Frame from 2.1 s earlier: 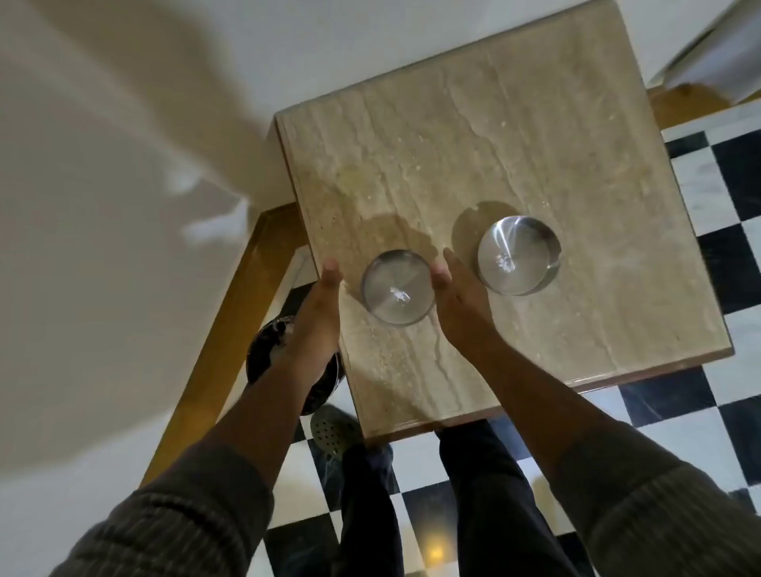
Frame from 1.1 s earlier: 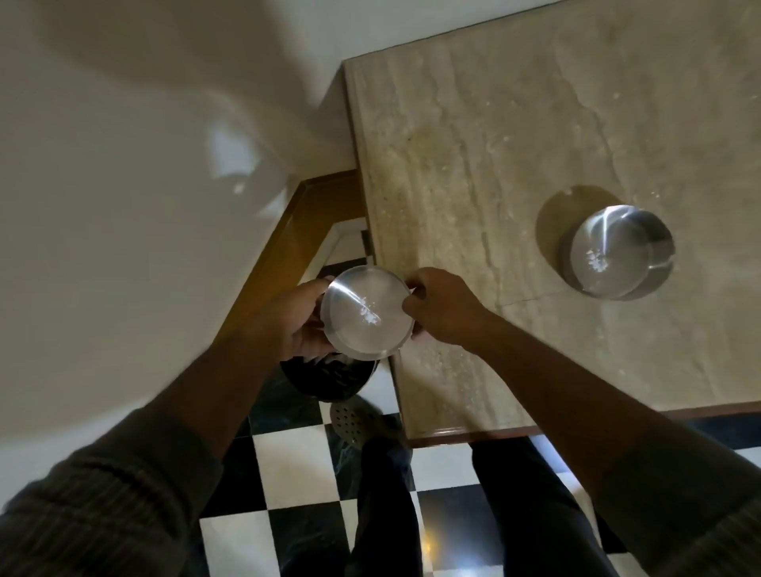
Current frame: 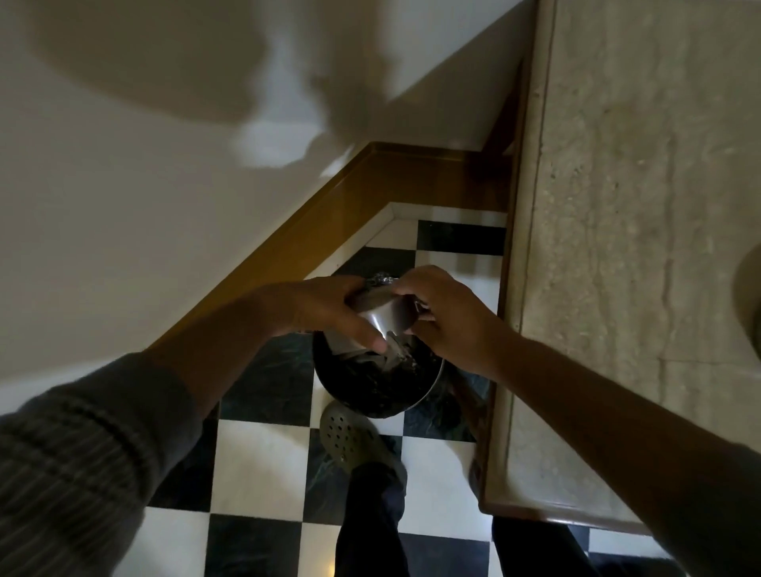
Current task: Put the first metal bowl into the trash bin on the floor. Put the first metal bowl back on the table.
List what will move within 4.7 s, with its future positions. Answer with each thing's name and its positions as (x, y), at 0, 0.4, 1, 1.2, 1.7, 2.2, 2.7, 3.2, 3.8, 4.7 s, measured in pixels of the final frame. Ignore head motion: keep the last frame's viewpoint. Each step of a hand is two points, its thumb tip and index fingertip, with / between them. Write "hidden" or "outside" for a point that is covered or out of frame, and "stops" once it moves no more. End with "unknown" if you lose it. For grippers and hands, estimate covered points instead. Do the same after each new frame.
round steel bowl: (384, 310) (380, 320) (379, 322) (378, 328) (382, 339) (380, 345) (412, 314) (611, 308) (655, 309) (649, 306)
left hand: (383, 350)/(386, 307) (383, 377)/(361, 273) (394, 371)/(364, 277) (390, 376)/(359, 284) (392, 391)/(363, 289) (372, 347)/(355, 303) (372, 296)/(369, 280) (574, 268)/(574, 267) (635, 273)/(689, 271) outside
right hand: (410, 328)/(394, 290) (384, 394)/(419, 258) (356, 428)/(380, 282) (380, 450)/(370, 323) (412, 435)/(379, 339) (408, 352)/(398, 311) (467, 308)/(459, 290) (678, 321)/(657, 333) (698, 319)/(674, 326) outside

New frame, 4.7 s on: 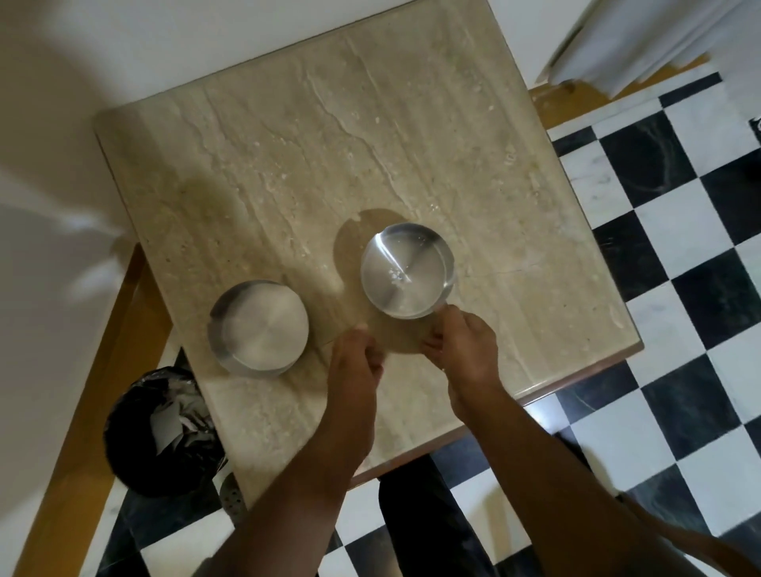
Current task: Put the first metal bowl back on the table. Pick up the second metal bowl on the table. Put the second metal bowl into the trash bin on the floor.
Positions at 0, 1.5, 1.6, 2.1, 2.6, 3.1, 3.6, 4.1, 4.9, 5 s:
round steel bowl: (408, 271) (73, 416) (67, 429) (126, 441) (117, 452) (141, 426) (135, 427) (136, 432) (126, 454) (110, 452)
left hand: (368, 329)/(383, 335) outside outside/(4, 444) (55, 469)/(93, 452) (90, 482)/(130, 421) (153, 475)/(117, 396) (149, 475)/(107, 407) (154, 478)/(113, 412) (112, 470)/(108, 425) (60, 461)/(92, 439)
right hand: (437, 306)/(426, 316) (124, 419)/(136, 382) (113, 434)/(128, 395) (152, 450)/(164, 424) (153, 443)/(131, 427) (148, 476)/(108, 418) (145, 541)/(116, 445) (138, 539)/(87, 449) (153, 464)/(136, 437) (128, 465)/(127, 440)

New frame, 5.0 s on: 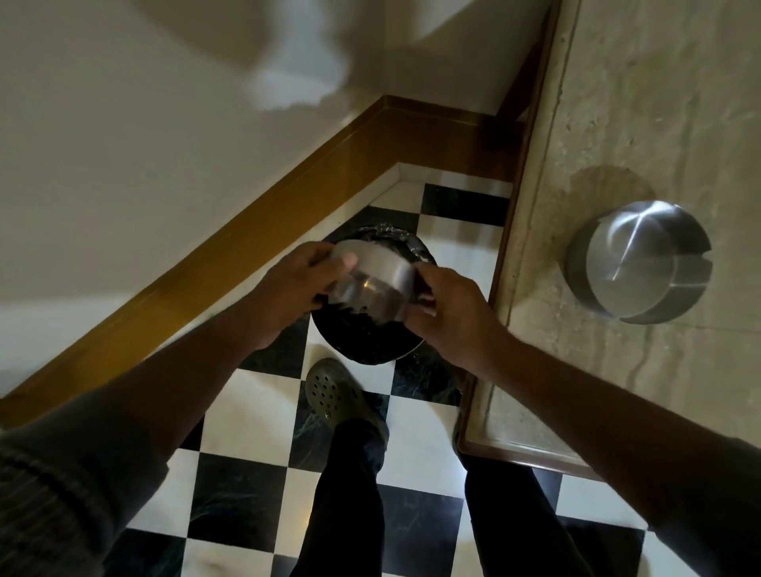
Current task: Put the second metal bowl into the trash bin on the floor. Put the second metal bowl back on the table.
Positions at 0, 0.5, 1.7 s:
round steel bowl: (372, 281) (429, 273) outside
left hand: (354, 259)/(349, 255) (381, 242)/(387, 246) outside
right hand: (395, 306)/(396, 280) (478, 291)/(464, 289) outside

